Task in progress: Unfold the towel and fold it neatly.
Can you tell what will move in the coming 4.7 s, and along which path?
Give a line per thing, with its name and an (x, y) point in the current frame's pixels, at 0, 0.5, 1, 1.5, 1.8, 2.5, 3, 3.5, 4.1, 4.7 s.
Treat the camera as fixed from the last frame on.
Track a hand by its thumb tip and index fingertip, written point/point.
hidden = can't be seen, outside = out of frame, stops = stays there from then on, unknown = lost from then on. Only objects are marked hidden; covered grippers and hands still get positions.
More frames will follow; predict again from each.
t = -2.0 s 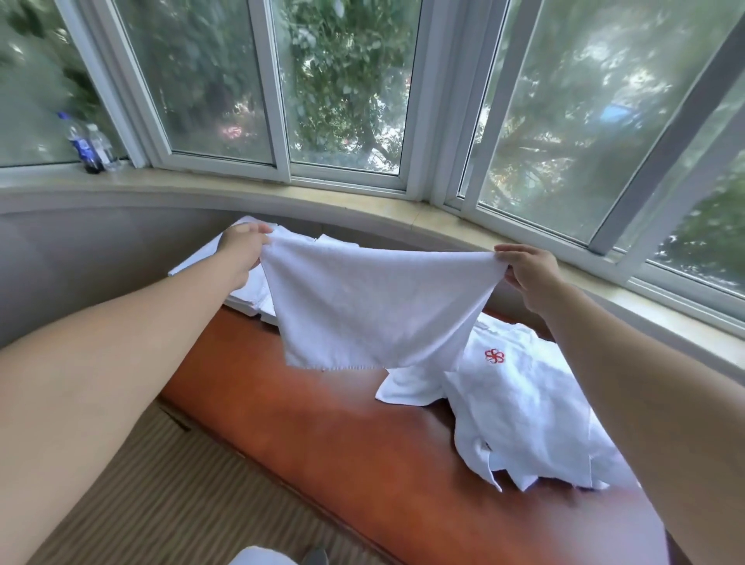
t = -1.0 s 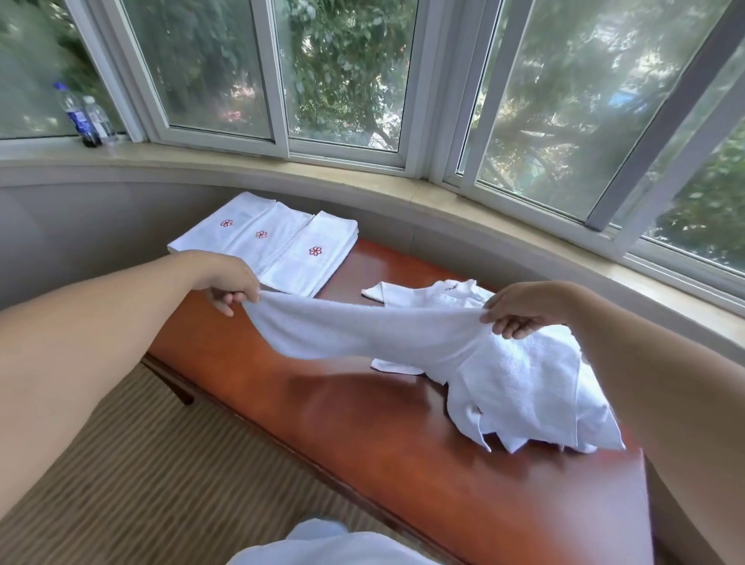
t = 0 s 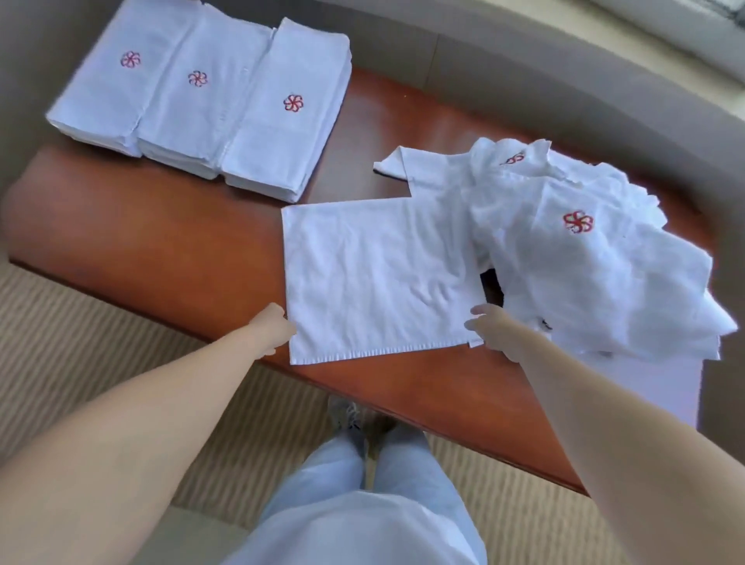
white towel with blue flower: (382, 277) (383, 275) (393, 269) (387, 273) (388, 272) (388, 272) (387, 272) (378, 243) (360, 224) (353, 188)
left hand: (294, 327)/(283, 314) (300, 352)/(290, 353) (286, 202)/(288, 203) (296, 341)/(293, 343) (288, 345)/(285, 348) (298, 358)/(293, 357) (289, 351)/(283, 341) (264, 255)/(270, 236) (170, 173)/(174, 183) (171, 138)/(177, 141)
right hand: (470, 325)/(474, 315) (488, 337)/(487, 336) (502, 172)/(499, 166) (494, 326)/(499, 329) (496, 329)/(507, 333) (486, 328)/(488, 324) (496, 327)/(500, 311) (511, 260)/(500, 235) (535, 186)/(534, 202) (529, 159)/(518, 170)

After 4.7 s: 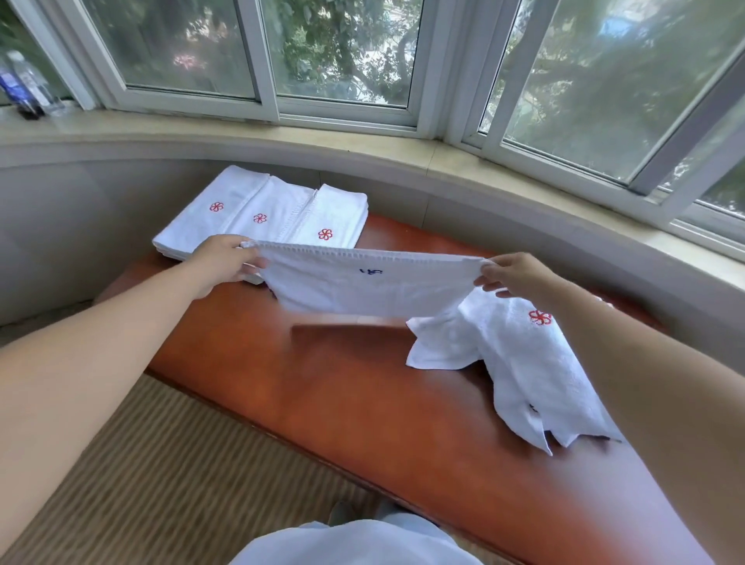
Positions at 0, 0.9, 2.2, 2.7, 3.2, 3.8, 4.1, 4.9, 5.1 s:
white towel with blue flower: (368, 283) (359, 387) (359, 383) (361, 384) (380, 390) (373, 367) (350, 341) (180, 272) (168, 243)
left hand: (259, 251)/(262, 253) (267, 368)/(269, 369) (330, 379)/(330, 357) (340, 375)/(335, 353) (425, 365)/(424, 344) (410, 327)/(416, 323) (351, 290)/(355, 288) (143, 213)/(145, 206) (130, 186)/(129, 183)
right hand: (483, 267)/(477, 274) (447, 372)/(450, 382) (383, 381)/(385, 359) (422, 387)/(425, 366) (441, 402)/(449, 407) (441, 377)/(440, 377) (408, 316)/(411, 318) (225, 214)/(226, 214) (211, 191)/(211, 192)

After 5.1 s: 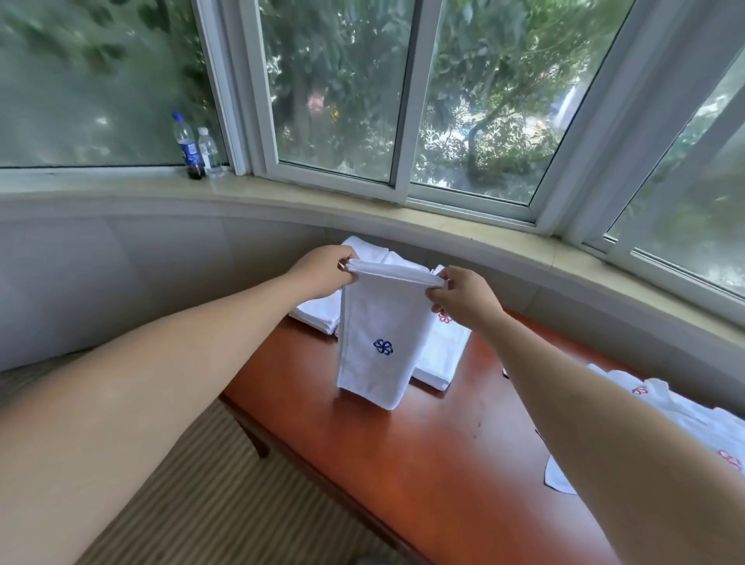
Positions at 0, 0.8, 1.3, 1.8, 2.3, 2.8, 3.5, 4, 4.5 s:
white towel with blue flower: (383, 335) (380, 270) (389, 269) (391, 291) (389, 305) (390, 299) stops
left hand: (355, 277)/(354, 273) (356, 216)/(360, 215) (386, 215)/(386, 218) (393, 239)/(394, 240) (394, 248)/(395, 244) (374, 293)/(388, 280) (330, 332)/(352, 317) (407, 376)/(418, 347) (546, 469)/(563, 426)
right hand: (436, 294)/(433, 294) (421, 232)/(426, 238) (433, 232)/(433, 236) (433, 249)/(431, 254) (434, 262)/(433, 265) (398, 300)/(404, 287) (376, 363)/(385, 343) (433, 403)/(449, 381) (588, 512)/(612, 483)

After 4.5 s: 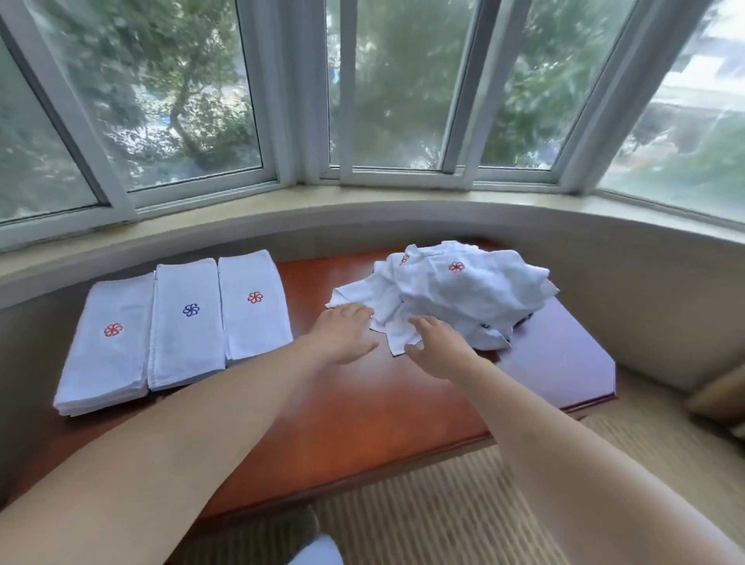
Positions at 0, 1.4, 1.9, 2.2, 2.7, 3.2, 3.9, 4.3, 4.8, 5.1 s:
white towel with red flower: (471, 289) (471, 289) (468, 283) (469, 279) (470, 280) (461, 225) (422, 241) (420, 238) (388, 308) (379, 353)
left hand: (376, 340)/(370, 307) (442, 282)/(442, 274) (447, 283)/(442, 279) (446, 279)/(448, 281) (439, 282)/(443, 283) (419, 190)/(418, 191) (374, 165)/(387, 170) (355, 191)/(375, 196) (324, 255)/(318, 240) unknown
right hand: (408, 344)/(411, 318) (495, 282)/(488, 278) (485, 282)/(487, 284) (492, 284)/(492, 285) (497, 283)/(498, 284) (487, 182)/(488, 185) (456, 173)/(442, 167) (433, 196)/(428, 195) (393, 246)/(377, 224) (403, 317)/(398, 314)

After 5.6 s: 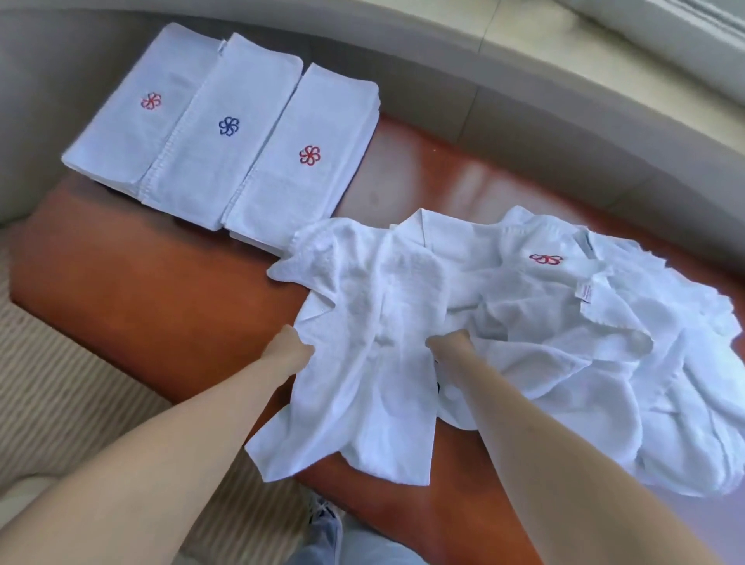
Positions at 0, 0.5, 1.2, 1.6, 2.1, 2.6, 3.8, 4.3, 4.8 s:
white towel with red flower: (367, 350) (363, 355) (269, 486) (228, 527) (276, 498) (289, 445) (337, 331) (334, 336) (332, 342)
left hand: (310, 347)/(291, 334) (294, 324)/(292, 327) (54, 252)/(61, 257) (0, 263)/(8, 263) (123, 318)/(143, 290) (139, 359)/(148, 340) (238, 387)/(225, 370) (234, 381)/(234, 376) (222, 384)/(221, 381)
right hand: (435, 347)/(440, 346) (443, 355)/(446, 353) (581, 360)/(590, 362) (561, 439)/(526, 396) (554, 357)/(543, 340) (526, 403)/(533, 387) (424, 414)/(430, 403) (427, 405)/(429, 408) (427, 406)/(429, 409)

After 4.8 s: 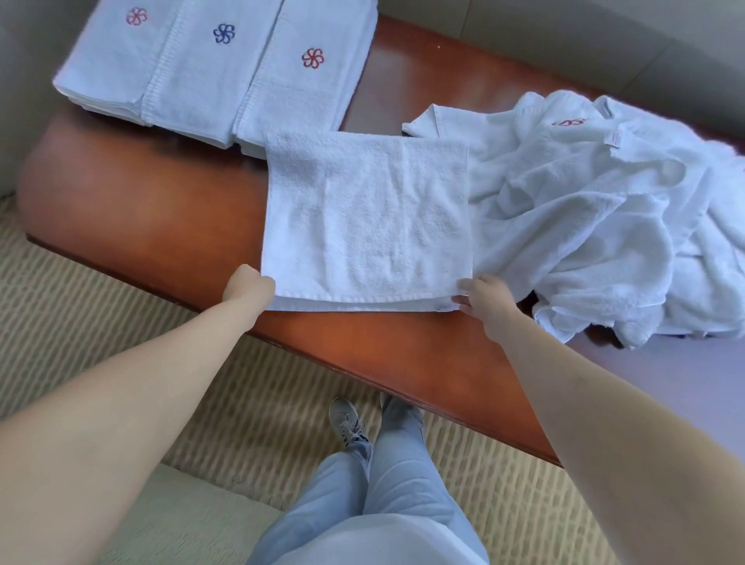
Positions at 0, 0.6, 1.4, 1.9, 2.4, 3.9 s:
white towel with red flower: (368, 221) (367, 227) (362, 204) (354, 191) (353, 201) (355, 275)
left hand: (261, 287)/(257, 288) (265, 308)/(258, 310) (239, 237)/(247, 229) (66, 7)/outside (150, 164)/(158, 165) (256, 238)/(258, 240)
right hand: (461, 285)/(465, 287) (460, 305)/(465, 305) (493, 240)/(491, 231) (657, 28)/(634, 15) (554, 193)/(551, 179) (453, 233)/(446, 246)

